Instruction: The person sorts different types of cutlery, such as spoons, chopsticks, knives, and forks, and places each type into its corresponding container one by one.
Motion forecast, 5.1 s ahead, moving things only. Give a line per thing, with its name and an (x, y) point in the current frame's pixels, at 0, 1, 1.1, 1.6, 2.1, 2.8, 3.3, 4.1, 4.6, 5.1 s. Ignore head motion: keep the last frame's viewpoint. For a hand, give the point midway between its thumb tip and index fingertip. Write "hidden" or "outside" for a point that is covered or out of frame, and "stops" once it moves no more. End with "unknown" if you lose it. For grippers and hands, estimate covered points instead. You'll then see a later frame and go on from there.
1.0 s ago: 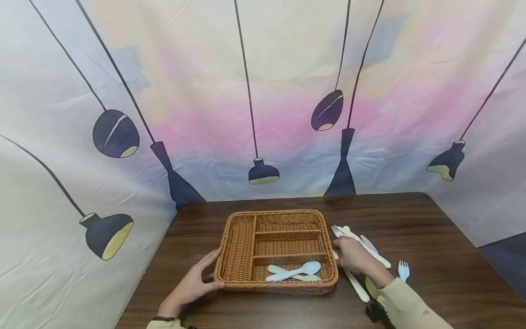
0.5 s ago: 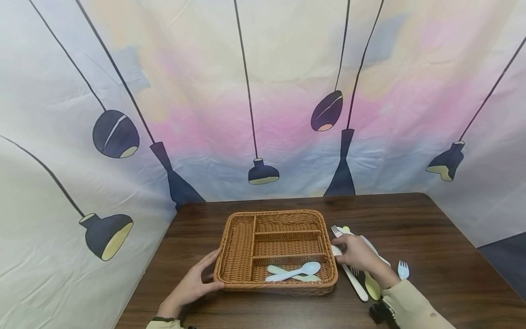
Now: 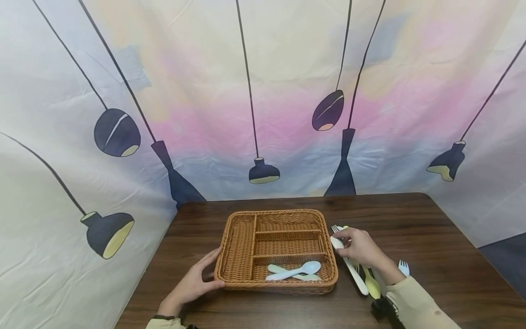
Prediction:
white plastic spoon: (349, 265) (346, 252) (344, 251) (330, 246) (315, 243) (301, 246) (297, 250) (289, 279) stops
right hand: (329, 244) (325, 231) (323, 231) (309, 226) (294, 225) (279, 230) (273, 235) (269, 246) (285, 233) (304, 226)

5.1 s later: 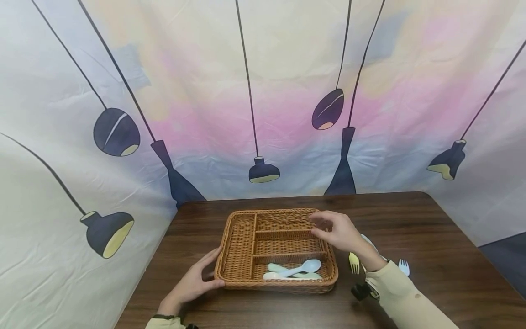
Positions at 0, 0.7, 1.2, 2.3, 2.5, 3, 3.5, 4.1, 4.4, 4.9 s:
pink plastic fork: (354, 244) (354, 244) (354, 244) (344, 237) (346, 238) (349, 240) (349, 241) (348, 242) (349, 240) (349, 235)
right hand: (304, 225) (324, 225) (334, 226) (338, 234) (339, 235) (339, 239) (339, 242) (342, 244) (342, 242) (341, 235)

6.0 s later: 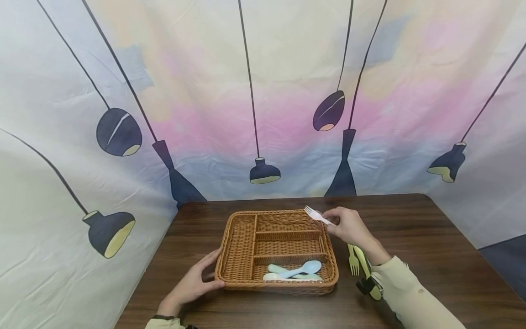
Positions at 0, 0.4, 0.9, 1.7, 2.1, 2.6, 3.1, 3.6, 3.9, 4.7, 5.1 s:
pink plastic fork: (328, 222) (315, 219) (305, 221) (295, 224) (292, 228) (294, 246) stops
right hand: (321, 222) (307, 219) (296, 220) (287, 225) (286, 228) (284, 229) (284, 227) (291, 218) (297, 215) (315, 217) (327, 221)

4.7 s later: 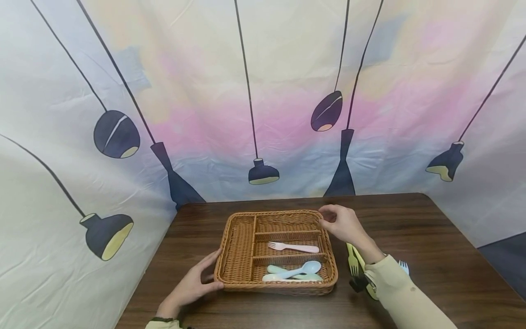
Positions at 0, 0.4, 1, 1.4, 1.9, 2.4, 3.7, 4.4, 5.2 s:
yellow plastic fork: (350, 251) (350, 251) (350, 251) (350, 256) (347, 254) (346, 248) (346, 225) (331, 220) (311, 223)
right hand: (314, 217) (326, 221) (335, 237) (336, 241) (339, 243) (336, 246) (339, 226) (323, 221) (302, 223)

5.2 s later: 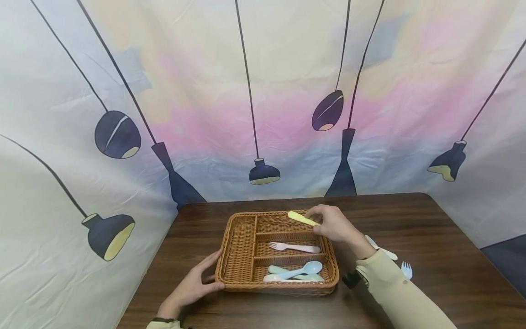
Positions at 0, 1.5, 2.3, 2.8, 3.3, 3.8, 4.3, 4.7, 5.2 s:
yellow plastic fork: (312, 223) (302, 254) stops
right hand: (303, 223) (283, 229) (292, 225) (303, 221) (321, 220) (340, 220) (362, 226) (374, 238) (382, 244)

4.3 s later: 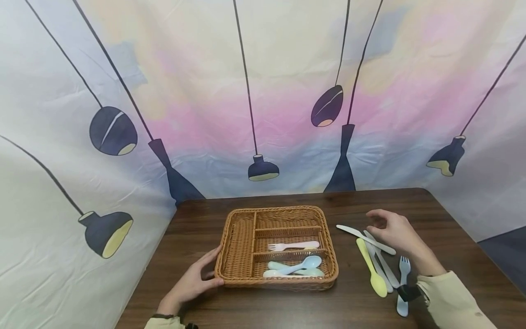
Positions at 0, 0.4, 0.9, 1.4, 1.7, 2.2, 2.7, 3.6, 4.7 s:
light blue plastic fork: (404, 282) (404, 282) (404, 282) (404, 282) (404, 282) (406, 289) (414, 290) (407, 272) (384, 252)
right hand: (361, 222) (373, 233) (381, 240) (384, 244) (387, 250) (394, 260) (397, 265) (388, 244) (358, 227)

